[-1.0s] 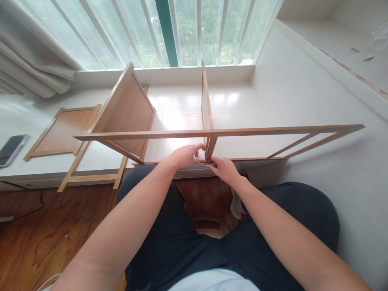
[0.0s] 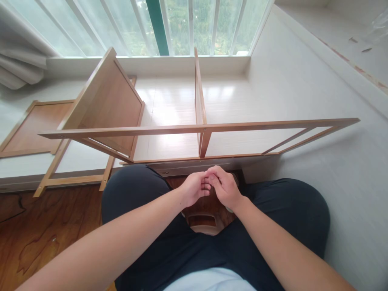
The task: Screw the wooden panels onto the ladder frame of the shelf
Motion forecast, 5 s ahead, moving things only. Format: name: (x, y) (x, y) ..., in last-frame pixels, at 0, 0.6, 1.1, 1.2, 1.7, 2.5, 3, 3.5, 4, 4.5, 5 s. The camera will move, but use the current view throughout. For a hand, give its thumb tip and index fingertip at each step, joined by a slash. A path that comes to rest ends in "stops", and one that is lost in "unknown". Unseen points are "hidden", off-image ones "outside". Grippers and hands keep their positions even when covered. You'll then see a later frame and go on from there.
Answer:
right hand: (212, 176)/(206, 178) (205, 177)/(200, 180) (205, 174)/(200, 175) (205, 173)/(200, 171) (207, 180)/(210, 176) (201, 176)/(207, 177) (201, 175)/(207, 178) (200, 175)/(204, 178) (200, 174)/(204, 178) (201, 174)/(204, 179) (203, 173)/(203, 180)

